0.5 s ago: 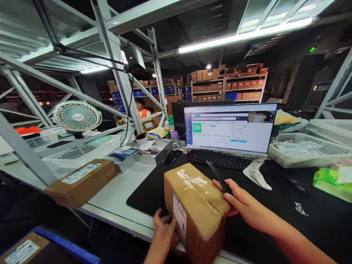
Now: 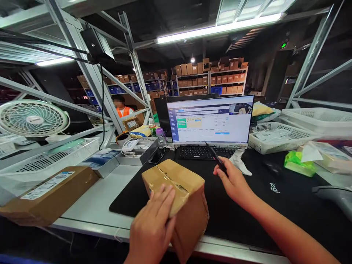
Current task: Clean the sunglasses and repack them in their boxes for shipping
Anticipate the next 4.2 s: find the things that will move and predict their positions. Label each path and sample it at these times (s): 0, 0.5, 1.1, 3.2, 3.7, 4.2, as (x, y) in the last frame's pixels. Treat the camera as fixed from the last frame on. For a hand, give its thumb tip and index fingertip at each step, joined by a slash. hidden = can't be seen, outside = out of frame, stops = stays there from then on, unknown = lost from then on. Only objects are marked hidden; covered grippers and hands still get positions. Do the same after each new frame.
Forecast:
brown cardboard shipping box: (179, 205) (179, 194) (158, 202) (160, 205) (153, 199) (146, 192)
black utility knife: (216, 159) (193, 184) (236, 160) (162, 162) (170, 161) (179, 160)
left hand: (170, 209)/(175, 192) (170, 185)/(168, 175) (136, 200)/(148, 187) unknown
right hand: (217, 171)/(213, 163) (216, 189)/(198, 183) (241, 167)/(231, 157) (153, 167)/(161, 168) unknown

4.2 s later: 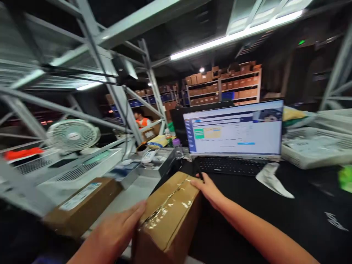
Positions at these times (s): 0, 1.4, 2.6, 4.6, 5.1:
brown cardboard shipping box: (169, 216) (171, 215) (166, 199) hidden hidden
black utility knife: (201, 176) (198, 180) (199, 197) hidden hidden
left hand: (126, 222)/(146, 208) (141, 197)/(142, 198) (164, 185)/(162, 191) unknown
right hand: (190, 181)/(194, 177) (188, 192)/(195, 184) (200, 187)/(207, 188) (262, 166)/(255, 163) unknown

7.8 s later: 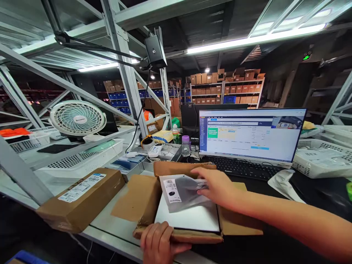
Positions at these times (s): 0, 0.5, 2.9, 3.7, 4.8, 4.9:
brown cardboard shipping box: (181, 205) (186, 208) (154, 173) stops
frosted plastic zip pouch: (184, 191) (259, 196) (256, 204) (242, 174) (215, 192) (215, 194)
black fabric sleeve: (188, 191) hidden (258, 204) (244, 176) (207, 183) (206, 184)
silver sunglasses box: (190, 215) (190, 215) (300, 206) (318, 214) stops
left hand: (186, 241)/(172, 230) (185, 246)/(179, 238) unknown
right hand: (200, 192)/(190, 174) (263, 194)/(258, 187) (310, 212)/(306, 198) (274, 208)/(273, 180) (239, 188)/(236, 181) (239, 188)/(236, 181)

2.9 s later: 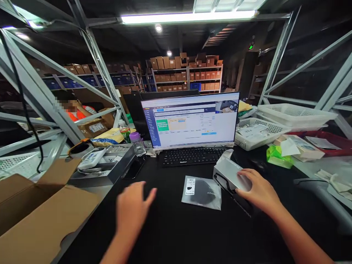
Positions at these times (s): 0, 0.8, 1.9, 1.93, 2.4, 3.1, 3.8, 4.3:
frosted plastic zip pouch: (202, 192) (177, 173) (162, 195) (163, 195) (159, 189) (153, 191) (150, 191) (155, 194)
black fabric sleeve: (203, 192) (179, 176) (153, 187) (154, 188) (158, 186) (153, 188) stops
silver sunglasses box: (234, 183) (244, 186) stops
right hand: (239, 187)/(238, 175) (209, 198)/(209, 169) (188, 181)/(186, 175) (188, 181)/(186, 175) (184, 179)/(183, 179) (164, 208)/(165, 206) (171, 200)/(172, 200) (185, 180)/(185, 181)

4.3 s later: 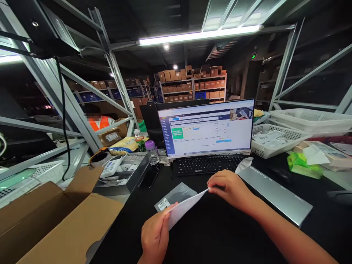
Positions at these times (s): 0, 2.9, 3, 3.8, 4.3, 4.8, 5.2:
frosted plastic zip pouch: (180, 203) (192, 208) (199, 207) (207, 189) (212, 201) (206, 201) (182, 212)
black fabric sleeve: (179, 197) hidden hidden (189, 182) (193, 196) (219, 186) (243, 177)
left hand: (167, 213)/(174, 205) (224, 223)/(228, 226) (229, 224)/(232, 230) (172, 183)/(177, 177) (179, 198)/(183, 200) (173, 185)/(174, 189) (157, 193)/(154, 196)

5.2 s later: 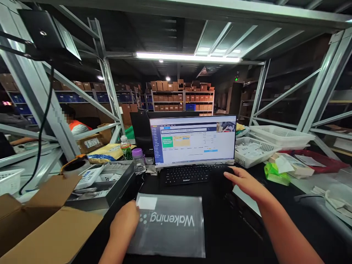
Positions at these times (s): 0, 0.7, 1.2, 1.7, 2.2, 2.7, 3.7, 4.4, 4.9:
black fabric sleeve: (227, 183) (187, 206) (182, 220) (172, 229) (179, 223) (206, 197) (193, 217) (188, 223) (187, 197)
left hand: (142, 204)/(138, 208) (178, 204)/(177, 204) (168, 197)/(166, 197) (172, 203)/(171, 205) (174, 217)/(174, 211) (190, 231)/(197, 223) (186, 211)/(187, 215) (177, 200)/(179, 206) (185, 217)/(185, 197)
right hand: (221, 174)/(220, 179) (201, 194)/(194, 194) (200, 192)/(194, 191) (190, 212)/(184, 201) (196, 194)/(192, 192) (219, 172)/(220, 171) (193, 192)/(197, 195) (186, 212)/(182, 202) (188, 177)/(189, 189)

